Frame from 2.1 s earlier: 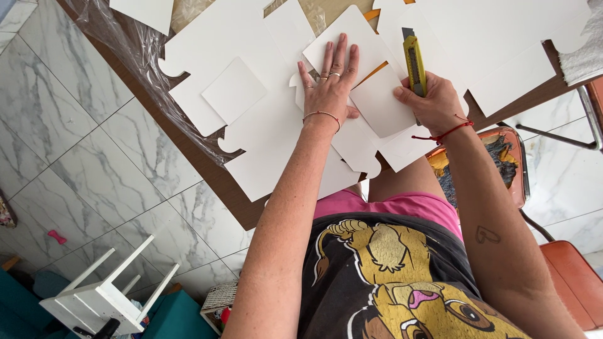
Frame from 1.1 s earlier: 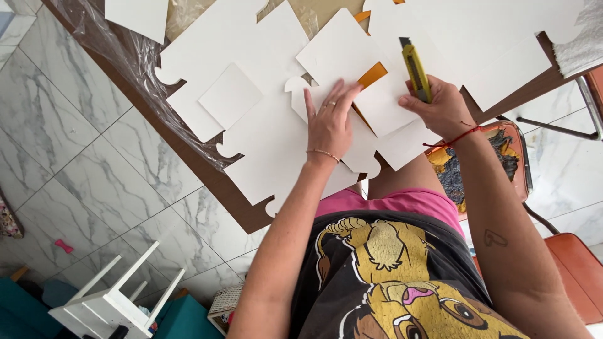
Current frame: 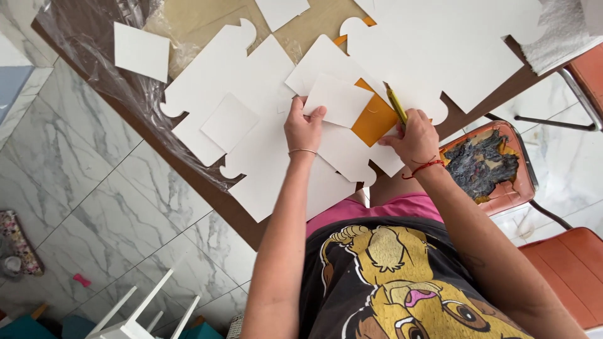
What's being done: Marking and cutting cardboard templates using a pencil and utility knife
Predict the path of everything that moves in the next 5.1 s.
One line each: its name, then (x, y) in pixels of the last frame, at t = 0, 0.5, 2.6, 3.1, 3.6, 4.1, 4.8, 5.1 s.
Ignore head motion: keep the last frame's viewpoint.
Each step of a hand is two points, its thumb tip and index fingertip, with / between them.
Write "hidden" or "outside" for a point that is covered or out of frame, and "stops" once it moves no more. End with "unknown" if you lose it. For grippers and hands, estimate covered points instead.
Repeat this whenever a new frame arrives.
yellow utility knife: (397, 106) (497, 84) hidden (400, 84) (290, 101) (235, 107) (287, 98) (309, 97)
small white cardboard rectangle: (337, 100) (240, 147) (237, 151) (237, 151) (236, 149) (221, 144) (220, 25) (220, 25)
small white cardboard rectangle: (230, 122) (230, 122) (230, 122) (230, 122) (230, 122) (217, 130) hidden hidden
left hand: (322, 107)/(312, 102) (234, 168)/(197, 163) (333, 178)/(309, 174) (269, 199)/(256, 200) (241, 159)/(213, 163) (233, 163)/(206, 165) (254, 205)/(229, 205) (234, 209)/(225, 215)
right hand: (380, 142)/(401, 130) (479, 95)/(474, 106) unknown

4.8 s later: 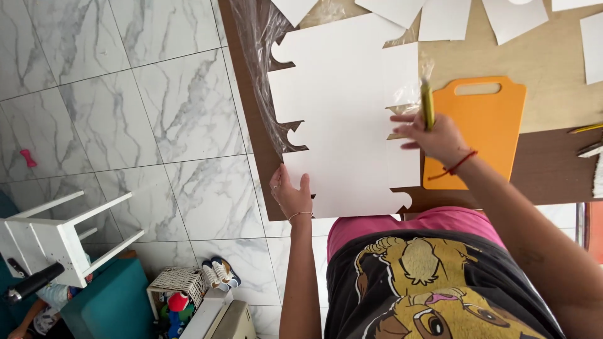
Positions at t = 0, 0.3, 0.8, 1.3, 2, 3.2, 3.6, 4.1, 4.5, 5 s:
yellow utility knife: (428, 105) (443, 116) (465, 127) (585, 178) (578, 207) (585, 130) stops
yellow and black pencil: (587, 128) (587, 128) (587, 128) (587, 128) (587, 128) outside (582, 151) (526, 141) (519, 134) (517, 134)
white cardboard box template: (347, 118) (347, 121) (349, 118) (439, 155) (480, 167) (493, 151) stops
small white cardboard rectangle: (445, 18) (445, 18) (445, 18) (445, 18) (445, 18) (445, 18) (461, 69) (482, 134) (473, 132) (477, 132)
left hand: (307, 179)/(283, 167) (299, 175)/(285, 175) (307, 196)/(296, 190) (377, 209)/(367, 199) (413, 217)/(407, 215) (445, 66)/(453, 36) (445, 48)/(459, 28) (459, 145)/(452, 138) (463, 173)/(480, 177) (482, 169)/(494, 151)
right hand: (401, 126)/(422, 131) (418, 131)/(433, 138) (430, 131)/(446, 147) (523, 181)/(555, 196) (543, 208)/(566, 223) outside outside (514, 132)/(516, 133) (503, 128)/(510, 126) (502, 128)/(510, 127)

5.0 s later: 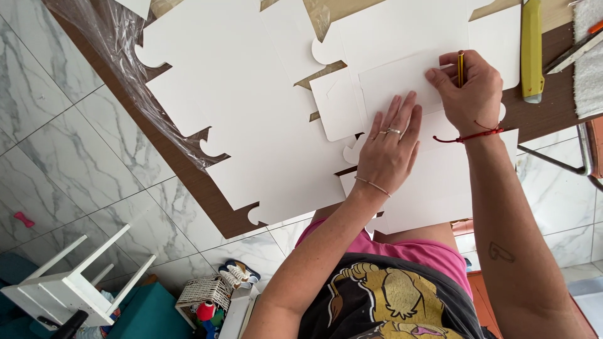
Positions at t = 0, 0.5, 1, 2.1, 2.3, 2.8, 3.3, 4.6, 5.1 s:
yellow and black pencil: (461, 69) (464, 72) (538, 6) (471, 69) (470, 71) (467, 75) (522, 77) (461, 87) (423, 50)
small white cardboard rectangle: outside outside outside (404, 81) (403, 83) (402, 82) (404, 81) (402, 82) (399, 81)
small white cardboard rectangle: (400, 86) (401, 88) outside hidden hidden hidden hidden hidden hidden
left hand: (413, 135)/(419, 109) (419, 137)/(420, 105) (297, 23)/(290, 7) (369, 126)/(389, 117) (393, 140)/(421, 125) (424, 118)/(426, 87) (431, 122)/(426, 85) (437, 129)/(427, 84) (437, 127)/(425, 86)
right hand: (431, 72)/(440, 67) (431, 72)/(443, 70) outside/(511, 10) (440, 71)/(449, 65) (438, 70)/(446, 67) (437, 72)/(446, 68) (542, 53)/(515, 53) (443, 100)/(448, 71) (419, 49)/(419, 47)

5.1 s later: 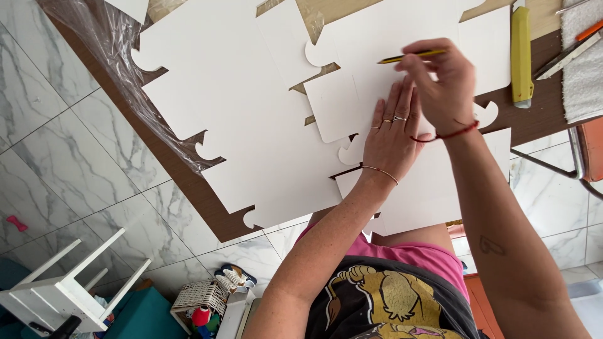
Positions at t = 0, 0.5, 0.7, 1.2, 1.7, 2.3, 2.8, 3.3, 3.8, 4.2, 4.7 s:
yellow and black pencil: (412, 57) (382, 61) (408, 51) (468, 47) (458, 71) (425, 123) (398, 123) (484, 94) (362, 97) (357, 76) (525, 19)
left hand: (429, 131)/(416, 91) (425, 128)/(415, 104) (426, 131)/(413, 92) (425, 131)/(416, 87) (424, 129)/(417, 88) (387, 100)/(404, 93) (382, 108)/(404, 94) (380, 99)/(407, 89) (402, 124)/(408, 97) (408, 124)/(409, 97) (379, 95)/(386, 73)
right hand: (409, 55)/(409, 53) (376, 61)/(375, 62) (401, 50)/(401, 51) (467, 43)/(465, 40) (455, 71)/(450, 65) (425, 118)/(419, 117) (392, 119)/(389, 118) (487, 86)/(482, 90) (363, 100)/(369, 101) (359, 77)/(361, 82) outside/(530, 5)

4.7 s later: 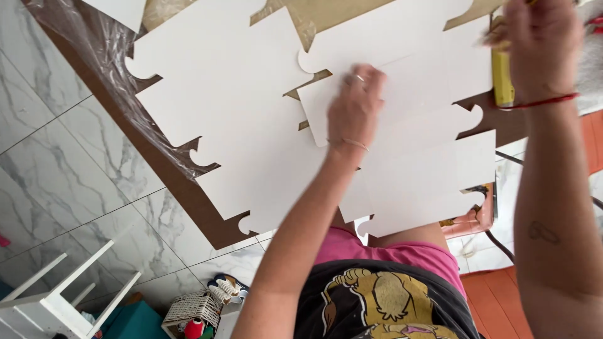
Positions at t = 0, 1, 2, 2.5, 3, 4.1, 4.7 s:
yellow utility knife: (502, 71) (536, 67) (431, 81) (431, 79) (427, 82) (433, 118) (440, 126)
yellow and black pencil: (504, 30) (541, 35) stops
small white cardboard rectangle: (388, 85) (285, 44) (221, 62) stops
left hand: (371, 101)/(378, 80) (269, 76)/(254, 56) (397, 106)/(402, 80) stops
right hand: (510, 5)/(508, 17) (529, 84)/(530, 76) (438, 104)/(443, 71) (438, 104)/(438, 72) (435, 112)/(437, 78) (439, 147)/(442, 117) (447, 152)/(454, 122)

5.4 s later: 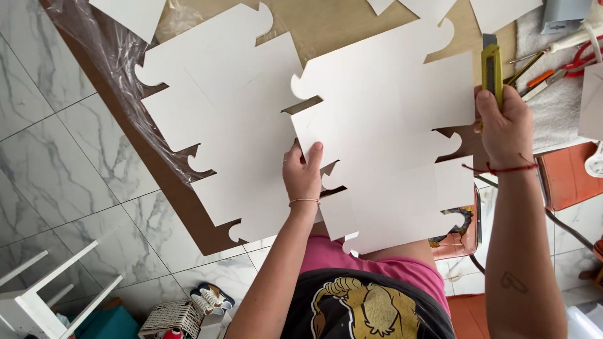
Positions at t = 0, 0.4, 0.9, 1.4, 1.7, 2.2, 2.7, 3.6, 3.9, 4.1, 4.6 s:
yellow utility knife: (492, 75) (491, 197) (421, 159) (381, 122) (378, 121) (376, 117) (373, 116) (374, 131) (375, 139) (376, 145) (376, 157)
white cardboard box template: (388, 137) (357, 124) (307, 131) stops
left hand: (318, 144)/(315, 153) (300, 58)/(281, 48) (350, 127)/(354, 92) (351, 134)/(347, 106) (350, 134)/(346, 106) (348, 133)/(345, 104) (344, 128)/(341, 100) stops
right hand: (484, 93)/(482, 108) (479, 201)/(476, 206) (416, 185)/(436, 156) (382, 150)/(392, 120) (380, 148)/(389, 119) (378, 146)/(385, 119) (373, 147)/(380, 118) (374, 164)/(381, 136) (375, 172)/(381, 145) (376, 177)/(383, 150) (378, 189)/(382, 162)

